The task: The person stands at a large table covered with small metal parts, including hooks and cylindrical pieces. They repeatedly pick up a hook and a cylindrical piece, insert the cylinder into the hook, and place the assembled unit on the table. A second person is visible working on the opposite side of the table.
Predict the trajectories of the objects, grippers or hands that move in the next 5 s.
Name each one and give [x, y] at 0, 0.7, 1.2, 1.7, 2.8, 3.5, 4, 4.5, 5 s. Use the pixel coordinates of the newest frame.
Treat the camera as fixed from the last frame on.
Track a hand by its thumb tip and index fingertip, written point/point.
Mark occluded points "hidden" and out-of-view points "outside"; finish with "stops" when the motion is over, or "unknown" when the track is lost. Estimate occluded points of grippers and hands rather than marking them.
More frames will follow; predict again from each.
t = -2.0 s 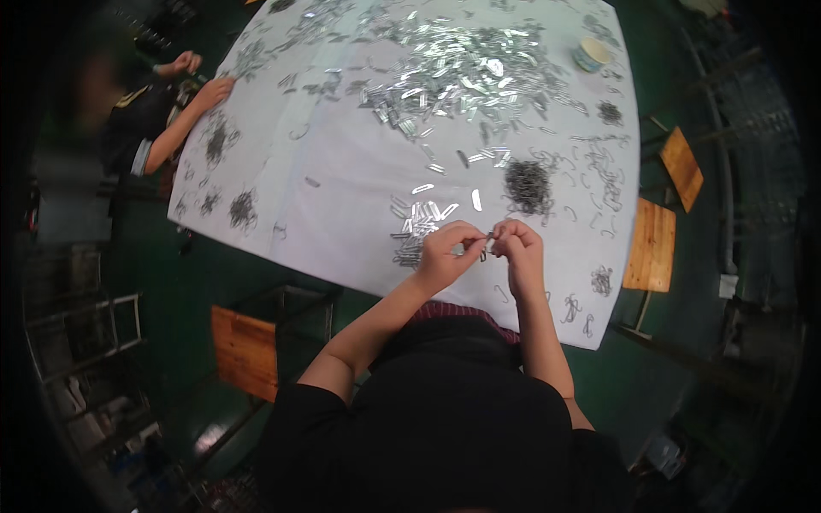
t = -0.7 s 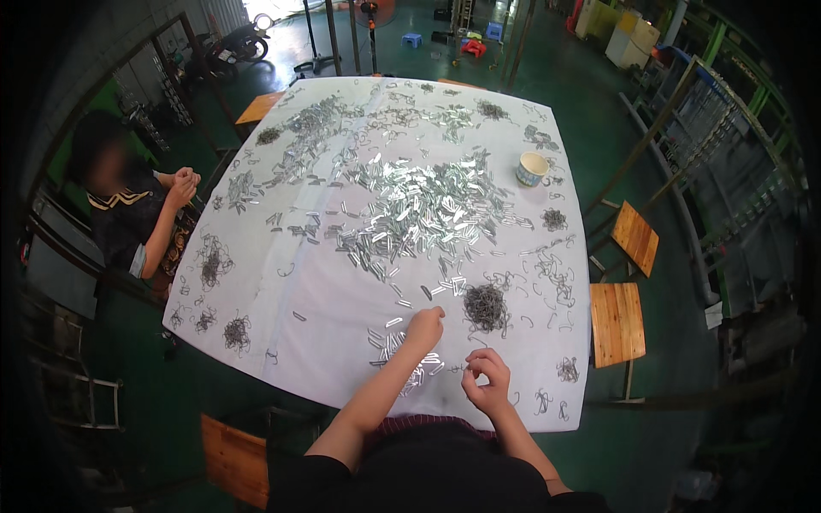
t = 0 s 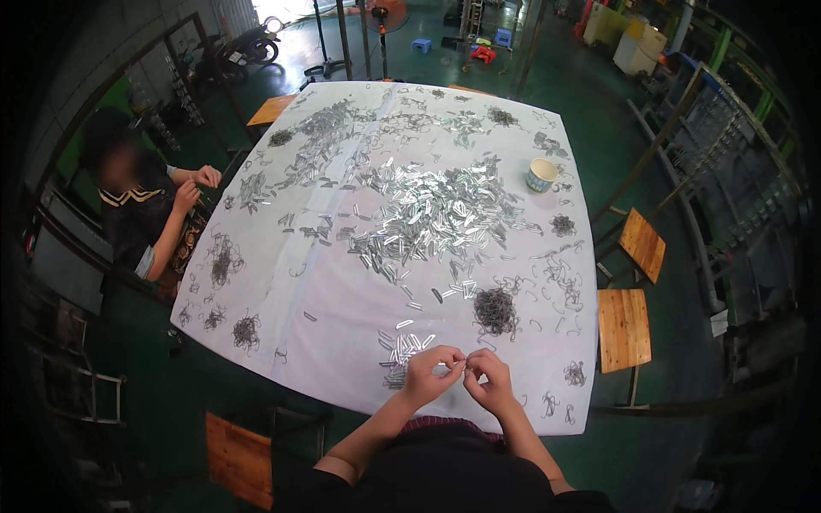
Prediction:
chain of linked hooks and metal pieces: [454, 368] [443, 366] [460, 372] [457, 366] [440, 368] [436, 366] stops
left hand: [461, 363]/[448, 365] [456, 363]/[441, 372] [465, 369]/[451, 377] [463, 364]/[450, 372] [450, 361]/[435, 369] [438, 363]/[421, 373] [433, 362]/[416, 372] [435, 363]/[421, 372] [440, 366]/[424, 374]
right hand: [465, 372]/[468, 367] [513, 349]/[518, 337] [542, 311]/[543, 311] [513, 314]/[512, 321] [505, 352]/[507, 355] [544, 290]/[545, 289] [554, 284]/[553, 279] [537, 295]/[540, 293] [529, 269]/[529, 270]

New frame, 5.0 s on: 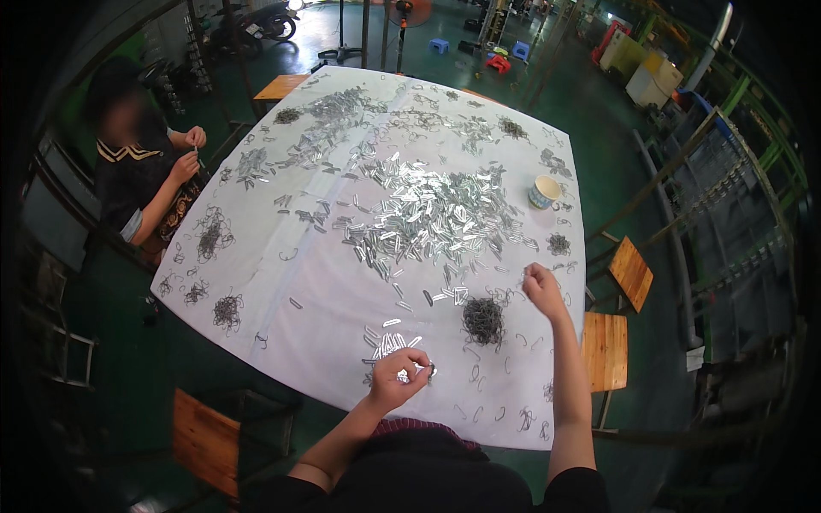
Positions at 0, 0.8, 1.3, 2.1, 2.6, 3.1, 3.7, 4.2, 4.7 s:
chain of linked hooks and metal pieces: [418, 372] [419, 375] [442, 364] [417, 360] [415, 368] [408, 365] [416, 369] [426, 379] [461, 365]
slotted silver metal piece: [391, 322] [391, 322] [391, 322] [416, 348] [426, 363] hidden hidden hidden hidden
dark wire hook: [526, 269] [440, 358] hidden hidden hidden hidden hidden hidden hidden
dark wire hook: hidden hidden hidden hidden hidden [491, 368] [491, 351] [447, 361] hidden
left hand: [428, 370]/[411, 377] [427, 370]/[412, 378] [392, 329]/[386, 322] [417, 353]/[417, 349] [424, 366]/[423, 361] [411, 366]/[410, 361] [420, 370]/[419, 366] [428, 379]/[428, 370] [417, 339]/[413, 334]
right hand: [524, 284]/[524, 284] [443, 365]/[444, 368] [449, 375]/[452, 372] [425, 368]/[426, 360] [429, 376]/[432, 372] [489, 369]/[493, 368] [490, 349]/[491, 351] [449, 365]/[453, 361] [481, 372]/[486, 370]

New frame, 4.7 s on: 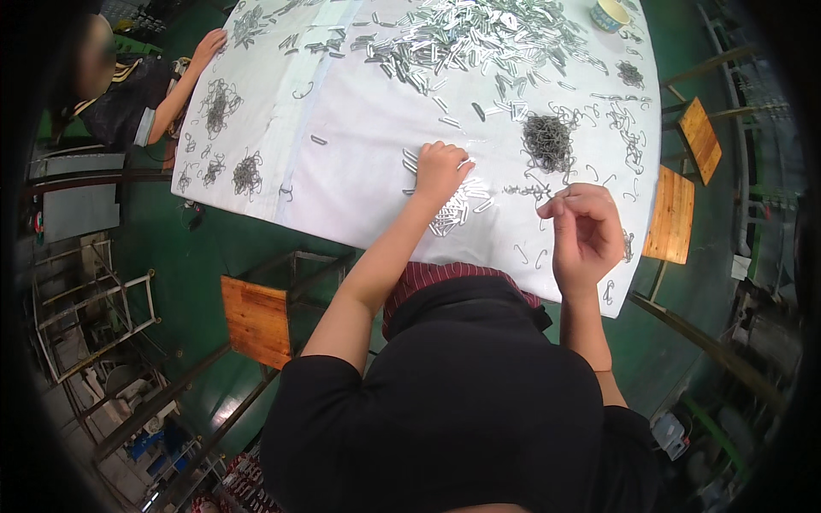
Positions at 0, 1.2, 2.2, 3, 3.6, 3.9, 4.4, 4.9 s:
chain of linked hooks and metal pieces: [529, 192] [513, 226] [471, 239] [497, 245] [475, 225] [458, 221] [442, 237] [466, 234]
tangled clump of dark wire hooks: [546, 140] [546, 140] [568, 146] [598, 133] [602, 138] [601, 159] [594, 154] [578, 139]
slotted silver metal piece: [463, 163] [519, 222] hidden hidden hidden hidden hidden hidden
left hand: [470, 164]/[464, 158] [504, 221]/[506, 214] [468, 234]/[462, 226] [490, 240]/[486, 228] [472, 224]/[468, 215] [458, 222]/[454, 213] [449, 242]/[437, 225] [470, 234]/[464, 226]
right hand: [556, 204]/[564, 202] [515, 222]/[524, 216] [573, 155]/[576, 146] [606, 141]/[608, 136] [613, 147]/[615, 145] [617, 161]/[615, 160] [609, 158]/[611, 155] [577, 156]/[584, 146]

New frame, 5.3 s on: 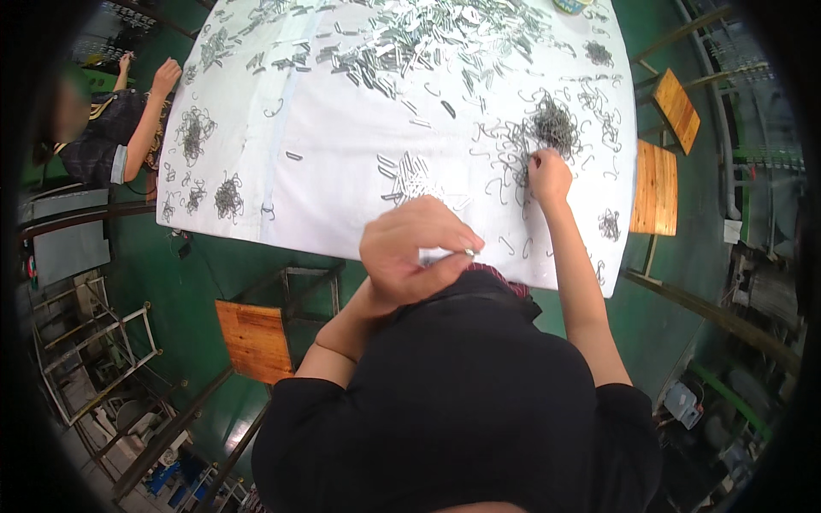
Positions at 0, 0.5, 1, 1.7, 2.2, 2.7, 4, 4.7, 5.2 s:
chain of linked hooks and metal pieces: [446, 255] [442, 239] [457, 228] [517, 254] [537, 345] [546, 365] [528, 345] [531, 324] [521, 343]
dark wire hook: hidden hidden hidden [546, 232] [547, 345] hidden hidden hidden hidden
left hand: [466, 249]/[466, 243] [440, 238]/[438, 231] [460, 228]/[455, 220] [515, 258]/[514, 256] [526, 344]/[528, 343] [467, 190]/[466, 175] [452, 182]/[447, 176] [529, 329]/[530, 329] [524, 342]/[531, 343]
right hand: [535, 158]/[536, 156] [560, 189]/[566, 191] [546, 169]/[546, 168] [533, 248]/[546, 254] [541, 350]/[549, 352] [545, 367]/[553, 370] [537, 355]/[544, 361] [529, 336]/[539, 344] [537, 273]/[537, 254]

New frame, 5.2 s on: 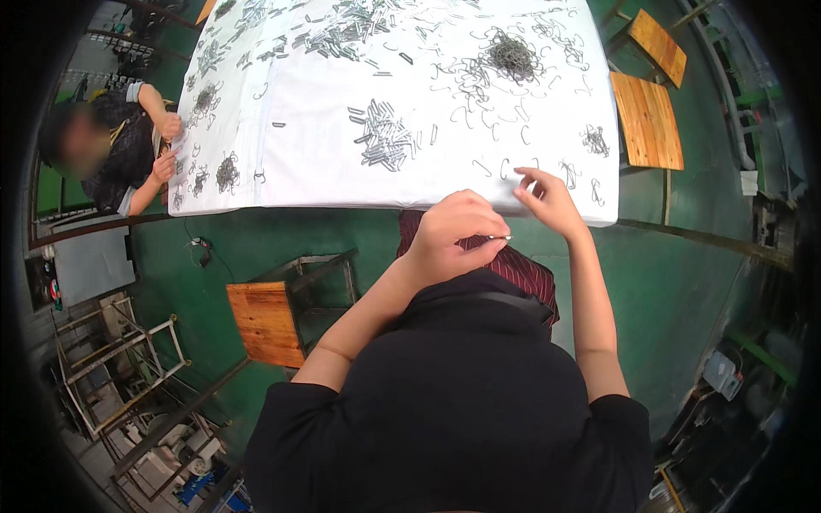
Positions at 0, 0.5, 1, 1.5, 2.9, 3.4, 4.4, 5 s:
chain of linked hooks and metal pieces: [490, 239] [473, 240] [444, 220] [470, 224] [493, 216] [472, 227] [468, 219] [497, 223]
left hand: [495, 239]/[500, 235] [483, 239]/[483, 236] [447, 221]/[440, 223] [461, 224]/[458, 205] [500, 217]/[494, 209] [487, 235]/[476, 231] [484, 231]/[473, 223] [456, 171]/[450, 169]
right hand: [519, 192]/[516, 175] [504, 114]/[507, 114] [490, 223]/[491, 225] [484, 226]/[485, 224] [491, 224]/[496, 213] [489, 125]/[496, 120] [488, 207]/[492, 208] [511, 234]/[517, 237]

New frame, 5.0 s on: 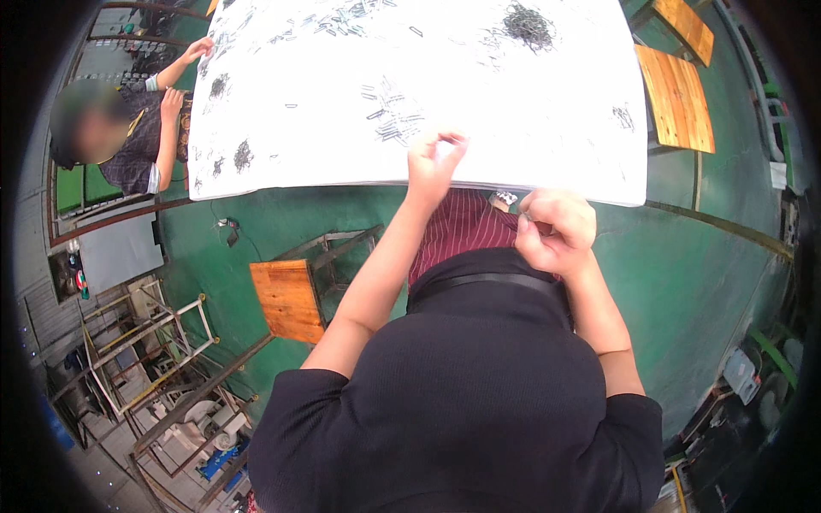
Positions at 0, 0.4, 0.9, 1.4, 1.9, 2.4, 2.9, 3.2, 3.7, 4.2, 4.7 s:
chain of linked hooks and metal pieces: [505, 201] [514, 205] [514, 192] [508, 186] [506, 192] [498, 216] [499, 218] [500, 221] [509, 219] [513, 202] [510, 220]
slotted silver metal piece: hidden hidden [506, 127] [523, 179] hidden hidden hidden hidden hidden hidden hidden
left hand: [468, 146]/[461, 143] [433, 110]/[427, 109] [499, 131]/[499, 126] [513, 185]/[513, 181] [521, 190]/[521, 184] [511, 214]/[510, 209] [511, 219]/[511, 212] [517, 220]/[518, 214] [526, 220]/[525, 215] [531, 204]/[527, 198] [521, 220]/[523, 215]
right hand: [521, 214]/[527, 216] [528, 211]/[535, 215] [523, 194]/[530, 198] [520, 191]/[526, 192] [541, 80]/[553, 80] [534, 90]/[537, 93] [556, 100]/[551, 103] [558, 105]/[561, 101] [526, 97]/[531, 94] [551, 140]/[548, 145] [580, 108]/[580, 106]

